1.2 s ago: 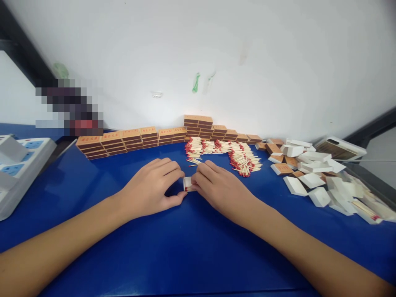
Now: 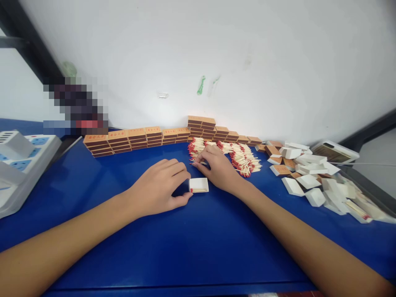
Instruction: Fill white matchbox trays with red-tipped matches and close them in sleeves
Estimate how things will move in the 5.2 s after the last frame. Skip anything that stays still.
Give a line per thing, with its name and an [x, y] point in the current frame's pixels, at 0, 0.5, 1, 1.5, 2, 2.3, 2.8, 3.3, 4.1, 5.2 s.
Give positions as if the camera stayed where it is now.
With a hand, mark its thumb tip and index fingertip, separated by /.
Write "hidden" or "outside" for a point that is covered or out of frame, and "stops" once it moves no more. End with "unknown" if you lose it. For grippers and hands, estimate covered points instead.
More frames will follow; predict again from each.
red-tipped match: [197, 164] [198, 165] [202, 170] [203, 170] [206, 171] [198, 181] [199, 189] [199, 189] hidden hidden
red-tipped match: hidden hidden [201, 161] [201, 161] [201, 161] [201, 161] [201, 161] [201, 162] [204, 169] [195, 184]
right hand: [195, 163]/[198, 164] [197, 163]/[200, 166] [203, 168]/[205, 171] [207, 169]/[208, 170] [208, 169]/[210, 173] [203, 177]/[203, 183] [207, 163]/[208, 166] [202, 162]/[206, 164] [207, 167]/[210, 171] [196, 182]/[199, 186]

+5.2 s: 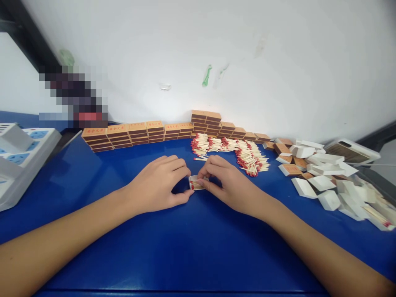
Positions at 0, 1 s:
right hand: [199, 180]/[201, 185] [202, 161]/[205, 162]

